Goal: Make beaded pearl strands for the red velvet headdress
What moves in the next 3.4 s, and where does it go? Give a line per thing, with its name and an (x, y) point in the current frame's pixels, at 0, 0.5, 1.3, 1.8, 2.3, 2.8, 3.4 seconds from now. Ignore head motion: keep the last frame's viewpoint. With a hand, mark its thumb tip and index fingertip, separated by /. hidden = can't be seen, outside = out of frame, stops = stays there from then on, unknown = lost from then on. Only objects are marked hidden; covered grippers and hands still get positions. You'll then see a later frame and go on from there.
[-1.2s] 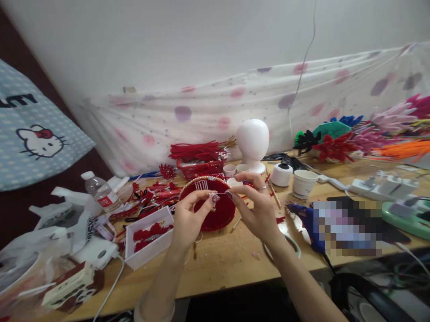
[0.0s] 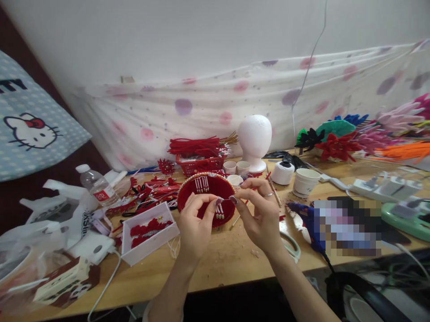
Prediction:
white pearl strands on wire: (219, 208) (215, 189) (216, 185) (222, 212) (228, 226) (232, 227) (227, 210)
left hand: (216, 199)/(220, 202) (206, 194)/(204, 188) (214, 192)/(212, 185) (223, 203)/(221, 204) (225, 220)/(230, 224) (228, 224)/(236, 229) (228, 208)/(225, 204)
right hand: (238, 196)/(234, 201) (227, 181)/(227, 186) (231, 179)/(229, 181) (243, 204)/(235, 206) (243, 215)/(242, 227) (235, 223)/(240, 232) (238, 206)/(240, 214)

